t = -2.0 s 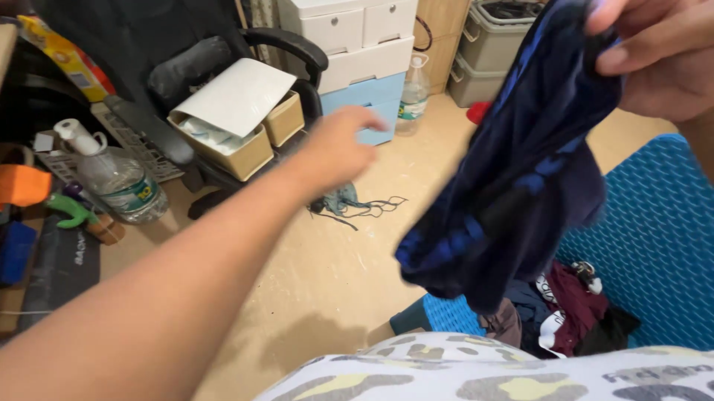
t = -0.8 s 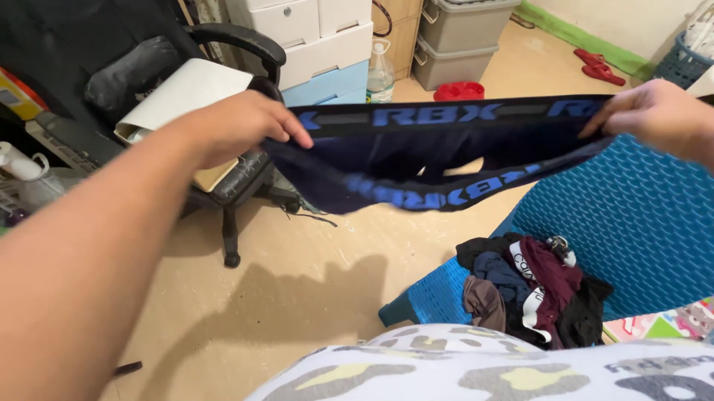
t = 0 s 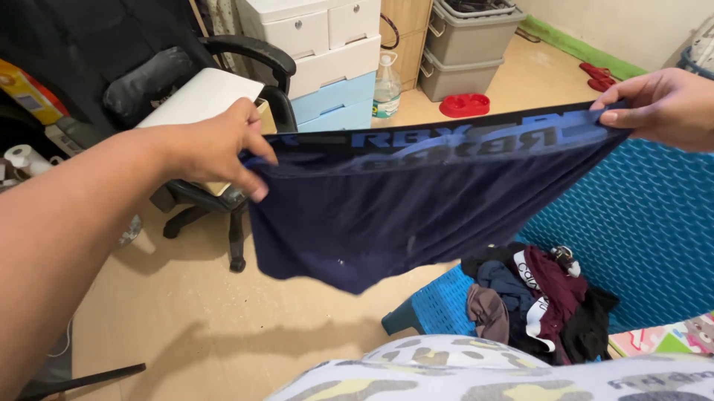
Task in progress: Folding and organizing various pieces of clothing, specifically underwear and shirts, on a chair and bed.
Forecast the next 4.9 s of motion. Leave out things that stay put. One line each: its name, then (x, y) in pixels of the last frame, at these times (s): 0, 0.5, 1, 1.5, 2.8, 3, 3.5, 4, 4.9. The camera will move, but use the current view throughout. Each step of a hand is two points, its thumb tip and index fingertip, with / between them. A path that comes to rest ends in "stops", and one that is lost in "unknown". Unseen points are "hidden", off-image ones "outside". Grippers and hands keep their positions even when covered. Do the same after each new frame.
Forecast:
navy RBX boxer briefs: (407, 200) (420, 177) (377, 224) (389, 186) (495, 207) (485, 208) (418, 182) (422, 129) (413, 166)
left hand: (256, 203)/(277, 166) (229, 117)/(252, 120) (347, 115)/(359, 116) (429, 93)/(427, 69) (375, 87)/(407, 129) (390, 111)/(422, 139) (374, 86)/(381, 84) (335, 62)/(349, 35) (330, 122)/(373, 119)
right hand: (607, 118)/(594, 117) (640, 100)/(642, 89) (499, 132)/(487, 132) (452, 203)/(441, 173) (711, 142)/(671, 123) (627, 169)/(597, 155) (533, 161)/(486, 165) (516, 131)/(512, 83) (508, 154)/(444, 141)

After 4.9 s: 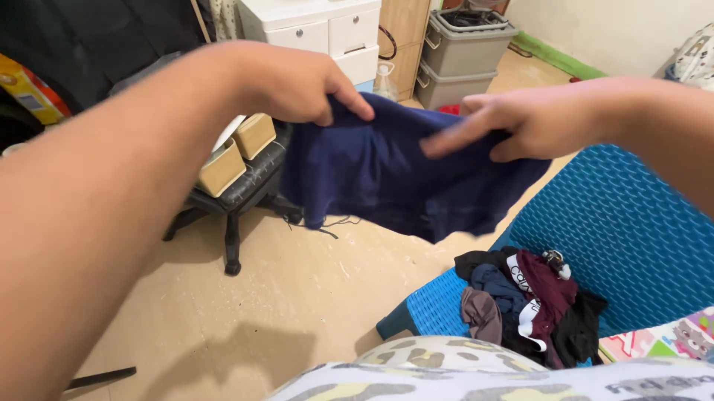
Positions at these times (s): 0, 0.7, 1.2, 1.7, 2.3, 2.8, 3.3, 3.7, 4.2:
navy RBX boxer briefs: (407, 173) (457, 225) (428, 287) (450, 318) stops
maroon boxer briefs with lettered waistband: (540, 294) (540, 294) (540, 294) (540, 294) (534, 263) (513, 241) (479, 205) (452, 239) (431, 202)
left hand: (326, 129)/(368, 127) (447, 243)/(451, 196) (406, 312)/(392, 265) (290, 348)/(286, 329) (341, 299)/(343, 293) (511, 206)/(521, 198) (402, 248)/(417, 236) (294, 153)/(291, 143) (318, 241)/(309, 247)
right hand: (498, 162)/(436, 148) (460, 193)/(447, 215) (456, 283)/(453, 279) (498, 338)/(496, 336) (586, 293)/(581, 281) unknown

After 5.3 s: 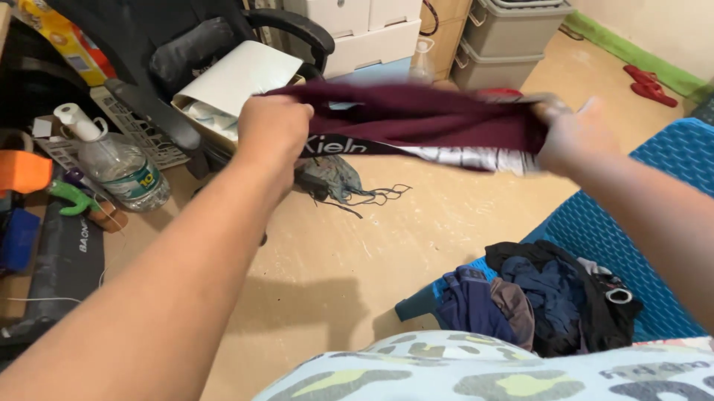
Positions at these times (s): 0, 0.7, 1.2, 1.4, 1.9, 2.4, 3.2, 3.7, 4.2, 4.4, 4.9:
maroon boxer briefs with lettered waistband: (418, 125) (389, 205) (411, 195) (402, 162) (416, 198) (412, 192) (381, 173) (369, 141) (370, 163) (379, 164) (363, 165)
left hand: (313, 118)/(310, 100) (353, 146)/(357, 136) (320, 211)/(323, 205) (263, 200)/(232, 186) (296, 276)/(321, 264) (274, 201)/(285, 197) (213, 135)/(197, 131) (195, 115)/(202, 109) (214, 131)/(236, 135) (206, 150)/(197, 150) (197, 105)/(196, 77)
right hand: (549, 149)/(544, 114) (396, 178)/(410, 157) (473, 148)/(487, 115) (532, 122)/(537, 92) (505, 162)/(509, 118) (507, 139)/(496, 113) (538, 117)/(517, 122) (536, 95)/(497, 61) (550, 98)/(527, 100) (565, 88)/(554, 104) (542, 103)/(530, 98)

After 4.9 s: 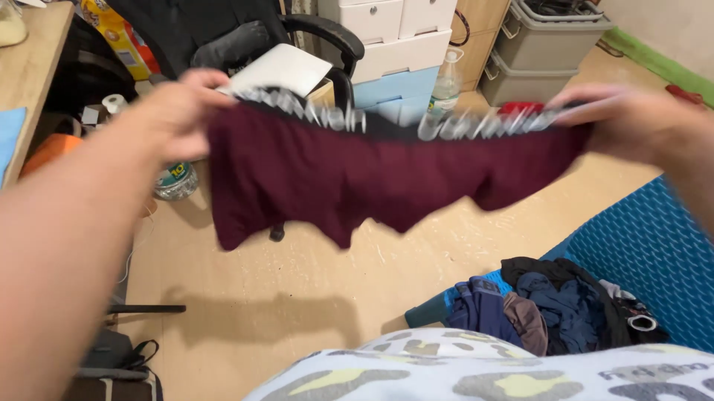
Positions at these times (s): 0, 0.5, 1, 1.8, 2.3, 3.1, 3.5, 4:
maroon boxer briefs with lettered waistband: (385, 167) (386, 213) (400, 177) (411, 188) (426, 203) (442, 199) (440, 276) (518, 284)
left hand: (238, 101)/(238, 74) (422, 157)/(406, 145) (351, 131)/(357, 113) (340, 132)/(334, 118) (356, 197)/(349, 184) (415, 149)/(422, 156) (423, 186)/(449, 221) (344, 298)/(335, 298)
right hand: (567, 115)/(555, 110) (436, 161)/(420, 141) (481, 166)/(481, 146) (499, 114)/(481, 106) (501, 200)/(478, 161) (457, 159)/(453, 165) (467, 237)/(461, 240) (546, 295)/(549, 276)

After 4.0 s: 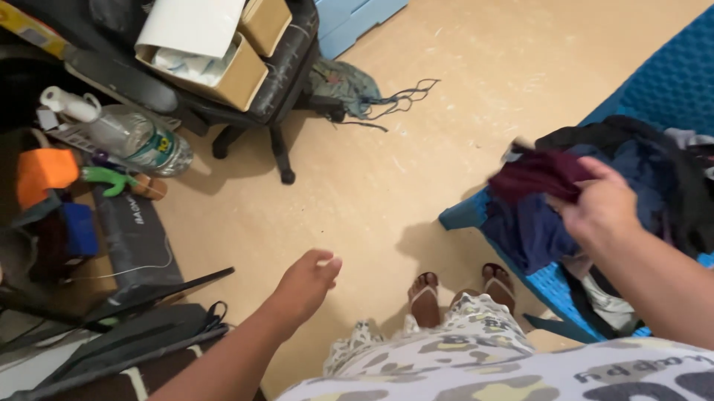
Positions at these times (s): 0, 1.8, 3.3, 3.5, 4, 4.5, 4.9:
maroon boxer briefs with lettered waistband: (541, 178) (526, 255) stops
plain slate-blue boxer briefs: (630, 178) outside (365, 212) (368, 239) (277, 148) (268, 131) (213, 249)
left hand: (338, 257)/(332, 255) outside (204, 240)/(301, 227) (209, 182)/(255, 181) (196, 158)/(203, 148) (204, 200)/(201, 189) outside/(66, 47)

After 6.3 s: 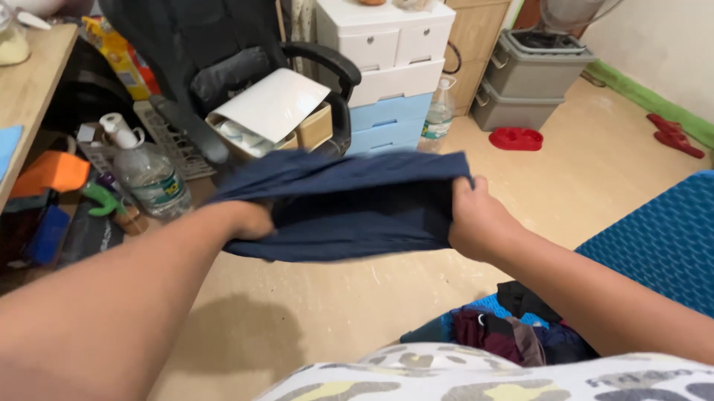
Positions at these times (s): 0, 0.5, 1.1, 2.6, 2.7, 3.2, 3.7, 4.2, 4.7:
plain slate-blue boxer briefs: (346, 206) (436, 240) (472, 189) (481, 219) (483, 220) (444, 152) (388, 190) (384, 166) (401, 196)
left hand: (283, 229)/(281, 224) (390, 211)/(367, 193) (432, 177)/(436, 179) (522, 178)/(537, 123) (528, 176)/(540, 114) (337, 55)/(346, 56) (272, 81)/(293, 82) (246, 95)/(255, 88) (260, 77)/(264, 66)
right hand: (460, 221)/(460, 190) (434, 179)/(427, 139) (518, 95)/(519, 76) (503, 86)/(499, 108) (507, 80)/(507, 107) (573, 152)/(578, 130) (568, 178)/(547, 185) (571, 139)/(550, 148) (575, 121)/(561, 115)

